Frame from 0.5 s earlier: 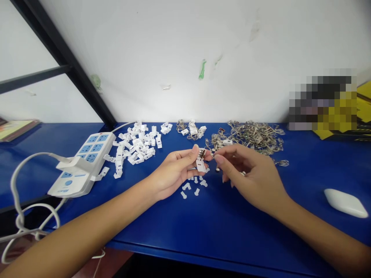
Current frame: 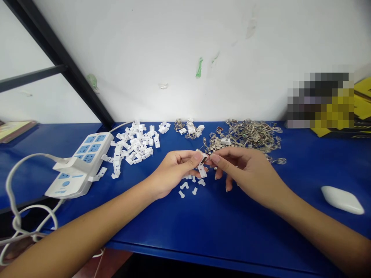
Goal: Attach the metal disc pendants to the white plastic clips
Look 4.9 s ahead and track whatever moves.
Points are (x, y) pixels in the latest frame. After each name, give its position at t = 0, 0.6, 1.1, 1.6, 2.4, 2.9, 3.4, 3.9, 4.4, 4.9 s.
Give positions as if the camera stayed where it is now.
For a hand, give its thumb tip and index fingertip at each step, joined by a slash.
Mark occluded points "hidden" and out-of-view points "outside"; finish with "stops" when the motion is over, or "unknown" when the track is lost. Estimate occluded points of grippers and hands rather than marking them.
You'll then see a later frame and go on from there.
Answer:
white plastic clip: (202, 171) (200, 166) (209, 173) (209, 169) (209, 176) (206, 177) (200, 176) (196, 173) (222, 156) (196, 159)
metal hook clasp: (205, 160) (201, 154) (206, 163) (205, 160) hidden hidden hidden (196, 165) (195, 157) (195, 149)
small white plastic tab: (209, 156) (213, 154) (208, 160) (209, 159) hidden hidden hidden (208, 160) (234, 138) (224, 146)
left hand: (205, 152)/(213, 158) (201, 147)/(207, 157) (209, 156)/(211, 165) (207, 154)/(210, 165) (211, 160)/(209, 168) (206, 155)/(220, 166) (204, 156)/(215, 166) (200, 152)/(210, 161) (228, 135)/(237, 146) (201, 139)/(210, 150)
right hand: (210, 158)/(209, 164) (217, 155)/(218, 157) (216, 160)/(213, 163) (217, 161)/(213, 165) (213, 167)/(206, 169) (210, 169)/(205, 170) (206, 169)/(204, 171) (217, 162)/(215, 164) (241, 139)/(239, 139) (229, 151)/(227, 153)

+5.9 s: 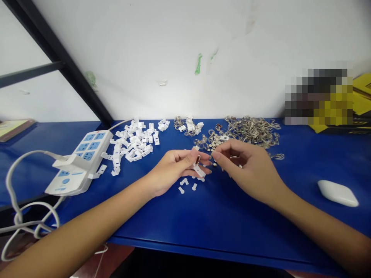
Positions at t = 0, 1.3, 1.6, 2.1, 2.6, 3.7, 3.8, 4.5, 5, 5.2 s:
white plastic clip: (199, 171) (205, 163) (204, 157) (194, 147) hidden hidden hidden hidden hidden hidden
metal hook clasp: (198, 160) hidden hidden (207, 150) hidden hidden hidden hidden hidden hidden
white plastic clip: (196, 149) (196, 149) (196, 149) (196, 149) (196, 149) (191, 152) (192, 151) (190, 150) (188, 147) (191, 148)
small white plastic tab: (211, 153) hidden hidden hidden hidden hidden hidden (198, 152) (194, 151) hidden
left hand: (201, 148)/(211, 160) (211, 155)/(209, 154) (211, 158)/(208, 152) (200, 145)/(198, 146) (154, 136)/(148, 132) (189, 146)/(200, 151) (191, 147)/(202, 152) (192, 147)/(198, 153) (190, 145)/(196, 149) (195, 154)/(196, 148)
right hand: (212, 155)/(213, 161) (205, 159)/(206, 162) (201, 161)/(205, 162) (212, 151)/(214, 155) (252, 139)/(257, 142) (193, 162)/(186, 145) (193, 161)/(185, 144) (205, 148)/(205, 153) (200, 154)/(198, 153) (197, 153)/(193, 154)

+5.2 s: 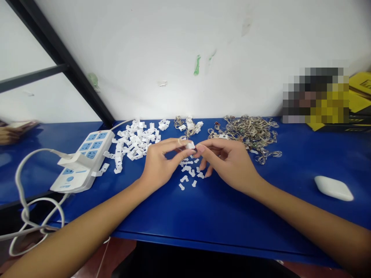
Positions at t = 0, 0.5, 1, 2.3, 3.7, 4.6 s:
white plastic clip: (190, 145) (193, 148) (192, 150) (190, 154) (190, 152) (194, 151)
metal hook clasp: hidden (204, 149) (198, 158) (195, 166) (198, 176) (191, 178)
left hand: (194, 151)/(195, 145) (193, 150)/(191, 140) (193, 144)/(201, 154) (192, 153)/(194, 167) (197, 167)/(201, 164) (195, 159)/(201, 165)
right hand: (196, 150)/(193, 151) (199, 153)/(193, 152) (202, 152)/(195, 149) (200, 158)/(190, 155) (199, 151)/(199, 155) (203, 159)/(196, 157)

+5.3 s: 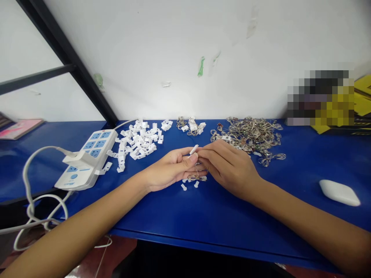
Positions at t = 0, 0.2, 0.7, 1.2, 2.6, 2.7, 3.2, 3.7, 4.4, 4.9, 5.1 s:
white plastic clip: (194, 149) (194, 151) (187, 147) (186, 142) (231, 122) (231, 123) (247, 109) (234, 115) (207, 115) hidden hidden
metal hook clasp: (196, 176) (194, 176) (192, 164) (190, 158) (231, 139) (231, 139) hidden hidden hidden hidden hidden
small white plastic tab: hidden hidden (195, 152) (208, 140) (247, 113) (248, 113) (264, 103) (261, 104) (257, 108) (237, 122) (238, 120)
left hand: (203, 153)/(210, 158) (203, 153)/(211, 161) (193, 145)/(204, 151) (193, 139)/(203, 148) (245, 120)/(244, 130) (244, 121)/(242, 132) (266, 113)/(251, 119) (249, 117)/(241, 125) (231, 112)/(219, 124) (167, 128)/(166, 130) (166, 128)/(164, 126)
right hand: (204, 158)/(198, 155) (201, 157)/(197, 158) (203, 154)/(201, 156) (216, 142)/(214, 145) (254, 114)/(252, 117) (256, 113)/(252, 117) (270, 105)/(270, 109) (271, 105)/(267, 111) (264, 109)/(262, 113) (244, 125)/(241, 130) (246, 123)/(243, 128)

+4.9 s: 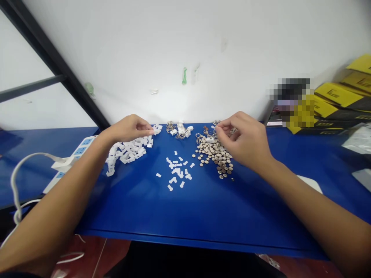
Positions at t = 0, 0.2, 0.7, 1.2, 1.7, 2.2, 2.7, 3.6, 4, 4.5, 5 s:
white clip with metal hook: (210, 139) (210, 139) (210, 139) (209, 128) (194, 161) (191, 154) stops
small white plastic tab: (214, 127) (215, 125) (218, 124) (221, 124) (196, 149) (195, 150) (194, 150) hidden hidden hidden hidden
left hand: (155, 133)/(154, 134) (153, 133)/(153, 131) (212, 141)/(210, 138) (212, 129)/(210, 129) (197, 166)/(198, 161) (195, 153)/(197, 153) (192, 151)/(195, 157) (193, 146)/(197, 154) (194, 148)/(198, 158) (195, 150)/(198, 159) (190, 146)/(196, 159)
right hand: (220, 129)/(218, 133) (221, 127)/(220, 131) (229, 122)/(226, 124) (225, 123)/(225, 126) (203, 149)/(202, 152) (201, 150)/(199, 150) (200, 151)/(200, 154) (197, 158)/(190, 150) (197, 155)/(190, 151) (198, 156)/(188, 152) (200, 154)/(189, 150)

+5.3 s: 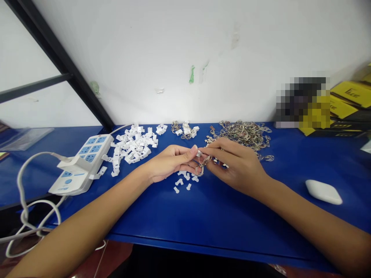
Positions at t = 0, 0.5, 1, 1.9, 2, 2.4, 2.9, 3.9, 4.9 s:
white clip with metal hook: (199, 157) (202, 156) (201, 159) (194, 154) (196, 154) (197, 155) (195, 149) (200, 146) (203, 147)
left hand: (200, 146)/(207, 162) (204, 149)/(208, 161) (200, 154)/(201, 164) (203, 165)/(204, 165) (203, 167)/(205, 165) (206, 168)/(203, 167) (203, 155)/(206, 159) (201, 149)/(204, 157) (203, 150)/(209, 158)
right hand: (207, 158)/(200, 154) (209, 156)/(204, 155) (209, 156)/(200, 154) (200, 155)/(199, 158) (200, 156)/(201, 159) (200, 155)/(201, 159) (207, 150)/(205, 153) (209, 151)/(206, 153) (209, 153)/(205, 153)

